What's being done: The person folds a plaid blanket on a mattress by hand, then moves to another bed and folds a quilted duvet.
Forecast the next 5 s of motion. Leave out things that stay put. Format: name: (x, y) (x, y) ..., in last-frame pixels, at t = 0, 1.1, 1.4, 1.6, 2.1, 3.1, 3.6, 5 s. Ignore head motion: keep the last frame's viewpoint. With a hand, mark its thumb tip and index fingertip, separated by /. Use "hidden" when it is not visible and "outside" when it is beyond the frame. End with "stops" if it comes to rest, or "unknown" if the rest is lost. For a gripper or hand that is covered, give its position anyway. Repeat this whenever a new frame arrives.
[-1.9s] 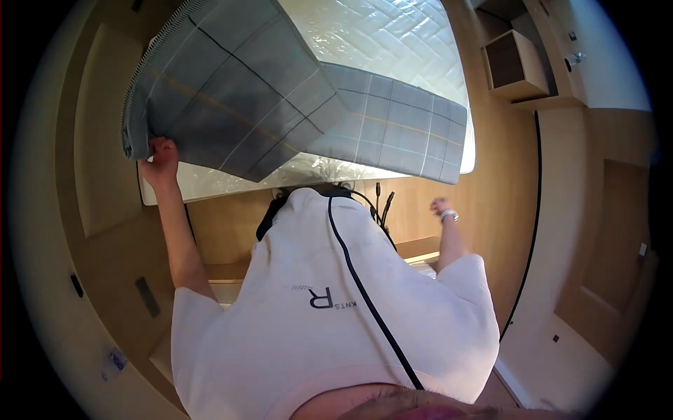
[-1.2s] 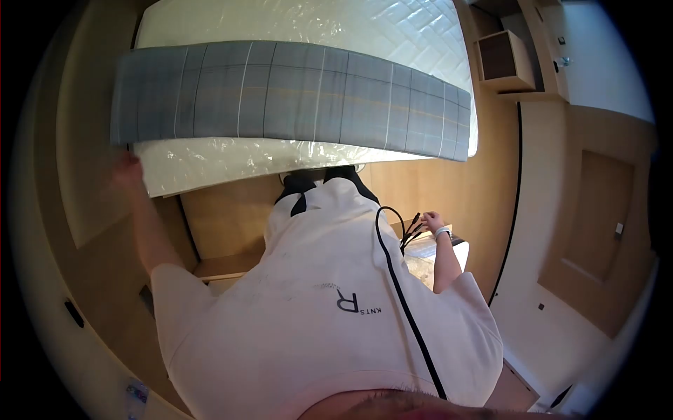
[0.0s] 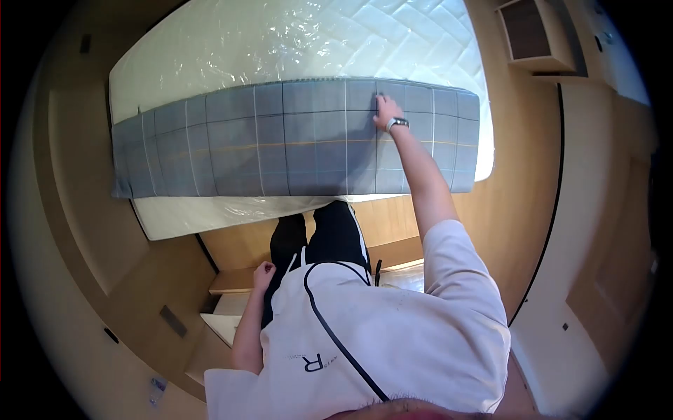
gray plaid blanket: (294, 139) (235, 198) (233, 209) (234, 216) (267, 215) (245, 152) (76, 148) (278, 72)
left hand: (274, 266)/(272, 267) (186, 221)/(171, 206) (167, 200)/(168, 194) (157, 221)/(157, 217) (174, 291)/(170, 285) (75, 243)/(73, 237) unknown
right hand: (376, 117)/(379, 98) (382, 283)/(372, 268) (394, 324)/(388, 310) (400, 338)/(396, 326) (457, 258)/(456, 251) (598, 86)/(594, 79) unknown

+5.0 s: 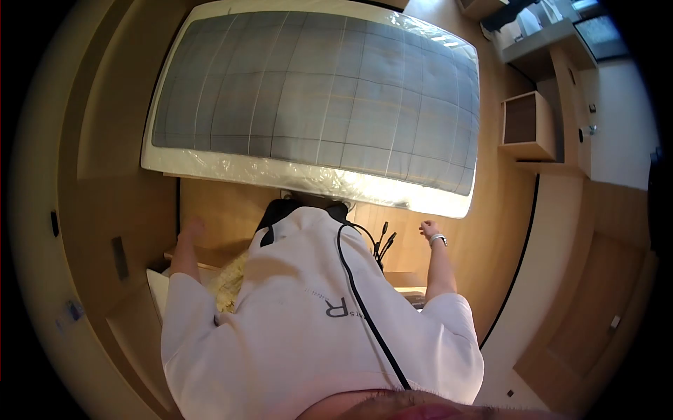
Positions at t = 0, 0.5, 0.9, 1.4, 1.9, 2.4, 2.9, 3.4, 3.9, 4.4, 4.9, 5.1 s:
gray plaid blanket: (319, 89) (319, 89) (319, 89) (266, 90) (244, 86) (291, 89) (370, 114) (449, 132) (459, 140) (451, 130) (452, 131) (439, 125)
left hand: (203, 225)/(202, 224) (182, 182)/(181, 180) (171, 151)/(175, 155) (177, 139)/(183, 146) (170, 123)/(173, 122) (193, 96)/(188, 90) (357, 79)/(350, 78) (452, 190)/(453, 185) (440, 208)/(442, 202) (432, 205)/(430, 198) (384, 210)/(377, 209) (368, 221)/(363, 220)
right hand: (421, 222)/(422, 223) (388, 236)/(389, 238) (330, 310)/(332, 313) (326, 286)/(329, 288) (268, 180)/(272, 177) (382, 208)/(385, 208) (409, 278)/(407, 279) (433, 269)/(429, 270) (462, 199)/(470, 185) (437, 184)/(437, 177) (507, 163)/(504, 167) (493, 181)/(491, 185)

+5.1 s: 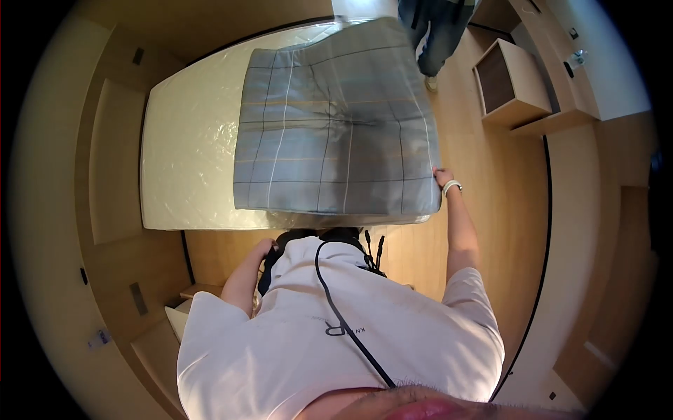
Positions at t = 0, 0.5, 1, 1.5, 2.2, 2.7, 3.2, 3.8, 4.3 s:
gray plaid blanket: (336, 126) (334, 127) (318, 109) (318, 100) (324, 110) (307, 125) (275, 185) (212, 158) (197, 235)
left hand: (278, 248)/(277, 247) (287, 239)/(288, 239) (294, 219)/(295, 218) (281, 215)/(283, 216) (247, 162)/(232, 161) (220, 172)/(220, 182) (189, 231)/(193, 233) (99, 196)/(109, 191) (88, 234)/(95, 226)
right hand: (432, 167)/(435, 172) (423, 163)/(425, 162) (323, 64)/(319, 60) (410, 77)/(409, 75) (412, 150)/(428, 155) (388, 168)/(386, 173) (343, 237)/(347, 236) (318, 186)/(332, 166) (192, 286)/(211, 249)

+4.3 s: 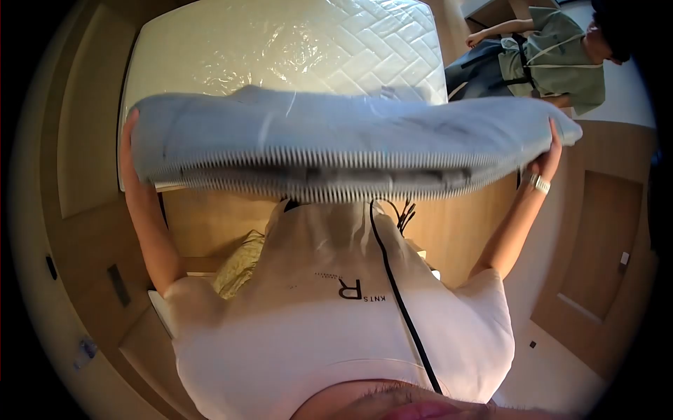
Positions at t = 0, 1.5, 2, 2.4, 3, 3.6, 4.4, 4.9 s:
gray plaid blanket: (342, 136) (335, 70) (339, 82) (342, 85) (340, 76) (331, 79) (373, 72) (389, 81)
left hand: (134, 121)/(150, 109) (258, 129)/(257, 133) (272, 91)/(275, 94) (257, 95)/(256, 102) (274, 108)/(266, 111) (254, 96)/(253, 97) (389, 83)/(385, 78) (413, 110)/(414, 99)
right hand: (549, 122)/(538, 113) (422, 140)/(416, 144) (401, 100)/(394, 105) (408, 91)/(402, 93) (417, 101)/(414, 103) (402, 101)/(413, 100) (336, 113)/(335, 100) (379, 171)/(375, 167)

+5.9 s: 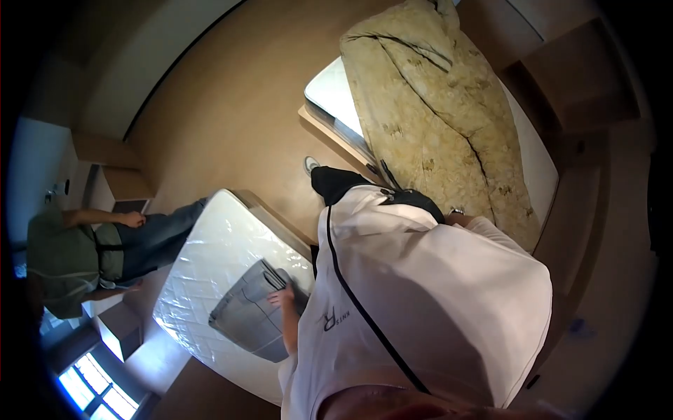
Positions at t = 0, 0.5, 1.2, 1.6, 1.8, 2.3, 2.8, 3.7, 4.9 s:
yellow quilted duvet: (442, 121) (442, 121) (442, 121) (442, 121) (431, 55) (436, 66) (433, 49) (435, 58) (458, 30)
left hand: (288, 281)/(265, 296) (271, 193)/(269, 192) (221, 117)/(221, 122) (227, 48)/(225, 54) outside outside outside outside outside
right hand: (437, 223)/(440, 223) (427, 21)/(427, 26) (314, 17)/(313, 19) outside (354, 26)/(354, 31) (388, 20)/(386, 26) (383, 0)/(381, 2) (435, 17)/(432, 30) outside

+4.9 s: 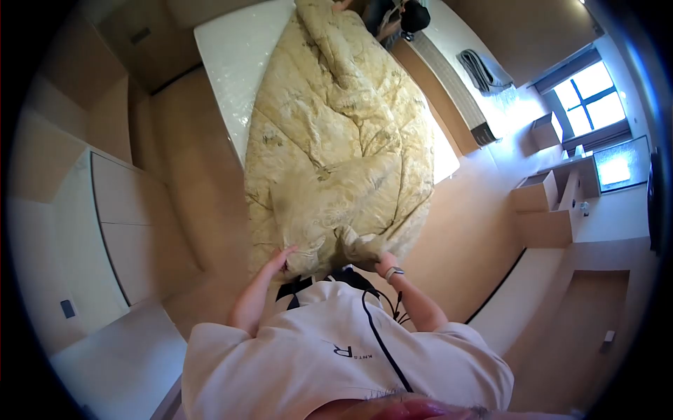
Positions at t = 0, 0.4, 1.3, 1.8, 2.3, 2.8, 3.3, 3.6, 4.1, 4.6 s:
yellow quilted duvet: (336, 142) (363, 150) (424, 227) (367, 231) (374, 210) (376, 159) (312, 213) (259, 253) (255, 238) (136, 160)
left hand: (297, 247)/(296, 248) (311, 255)/(297, 262) (410, 310)/(418, 303) (348, 321)/(354, 315) (360, 307)/(364, 301) (366, 283)/(368, 273) (305, 282)/(290, 273) (269, 292)/(260, 285) (234, 276)/(242, 273) (89, 241)/(100, 224)
right hand: (377, 261)/(378, 254) (400, 260)/(406, 258) (465, 276)/(471, 263) (434, 268)/(428, 259) (404, 234)/(405, 221) (376, 226)/(380, 211) (507, 278)/(489, 267) outside (495, 418)/(476, 404) (541, 318)/(528, 306)

